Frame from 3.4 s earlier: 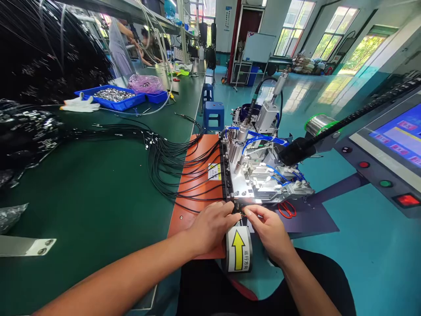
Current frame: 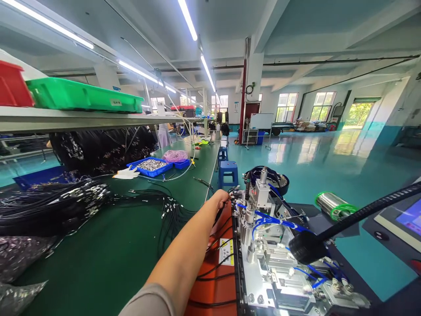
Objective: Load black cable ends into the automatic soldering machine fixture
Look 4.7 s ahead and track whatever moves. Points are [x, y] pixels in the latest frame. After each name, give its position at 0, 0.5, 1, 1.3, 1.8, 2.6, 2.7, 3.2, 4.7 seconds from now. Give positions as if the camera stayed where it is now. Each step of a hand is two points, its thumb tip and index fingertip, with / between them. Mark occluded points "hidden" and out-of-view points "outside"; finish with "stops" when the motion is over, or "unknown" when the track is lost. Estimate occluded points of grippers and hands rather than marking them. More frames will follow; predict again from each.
small bunch of black cables with metal plugs: [214, 226] [218, 271] outside outside outside outside outside outside outside
left hand: [234, 187]/[233, 188] [218, 270]/[220, 277] outside outside outside outside outside outside outside

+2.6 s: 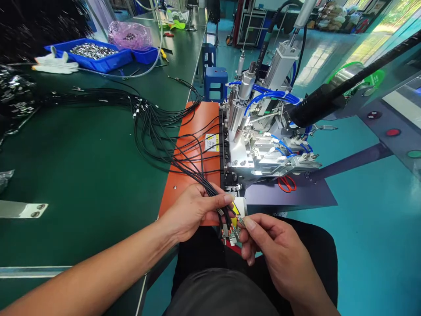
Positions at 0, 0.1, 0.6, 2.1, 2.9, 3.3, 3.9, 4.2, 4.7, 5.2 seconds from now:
left hand: [236, 197]/[228, 202] [236, 196]/[228, 202] [237, 195]/[228, 200] [239, 196]/[228, 201] [236, 195]/[228, 202] [235, 195]/[229, 202] [235, 196]/[228, 202] [234, 195]/[228, 202] [225, 193]/[221, 195] [223, 196]/[221, 199]
right hand: [245, 220]/[240, 235] [245, 220]/[240, 235] [246, 221]/[239, 236] [232, 241]/[232, 247] [228, 240]/[231, 255] [227, 242]/[228, 251] [221, 241]/[223, 252] [228, 229]/[233, 211] [244, 213]/[246, 198] [243, 216]/[242, 204]

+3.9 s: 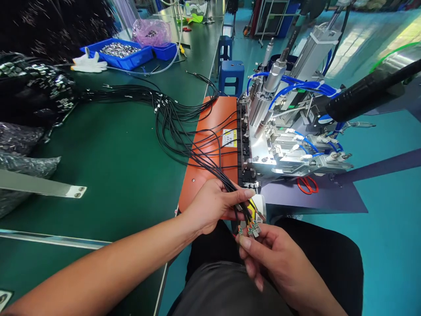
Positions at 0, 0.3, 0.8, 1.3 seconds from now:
left hand: [256, 192]/[248, 198] [255, 191]/[247, 198] [246, 189]/[240, 190] [244, 192]/[241, 194]
right hand: [240, 236]/[240, 246] [248, 225]/[251, 208] [265, 211]/[266, 196] [264, 213]/[262, 201]

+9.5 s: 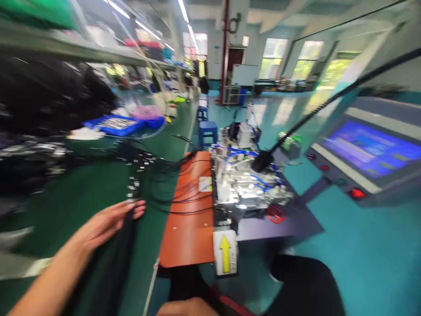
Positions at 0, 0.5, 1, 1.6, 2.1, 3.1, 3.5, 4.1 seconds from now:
thick bundle of black cables: [125, 241] [135, 244] [134, 260] [135, 263] [133, 260] [135, 258] [134, 256] [132, 255]
red-handled scissors: [275, 214] [278, 220] [218, 239] [145, 220] [144, 220] [145, 219] [144, 219] [140, 214]
left hand: [138, 210]/[144, 200] [142, 210]/[148, 197] [146, 213]/[149, 205] [143, 209]/[149, 204] stops

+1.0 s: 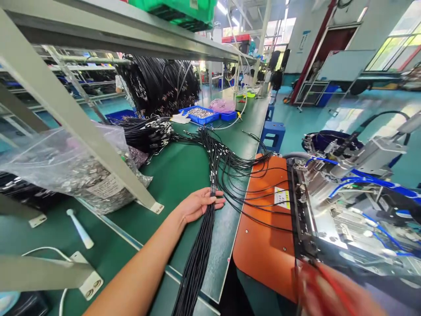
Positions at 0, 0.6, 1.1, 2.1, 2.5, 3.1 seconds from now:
red-handled scissors: [319, 283] [221, 208] [220, 208] [223, 208] [221, 207] [218, 201]
right hand: [290, 258]/[281, 264] [220, 197]/[215, 210] [218, 197]/[214, 209] [220, 197]/[217, 209] [219, 196]/[216, 207] [216, 189]/[214, 201]

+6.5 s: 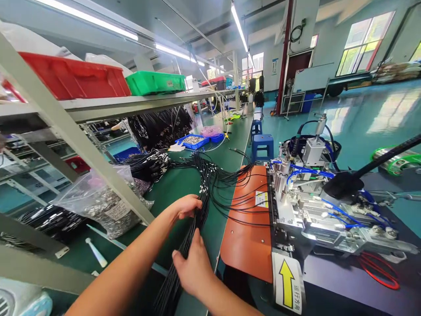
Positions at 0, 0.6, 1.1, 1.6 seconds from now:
left hand: [208, 207]/[205, 207] [208, 196]/[201, 204] [207, 197]/[200, 202] [194, 218]/[194, 215]
right hand: [181, 254]/[193, 232] [186, 248]/[186, 249] [209, 250]/[206, 245] [185, 292]/[181, 279]

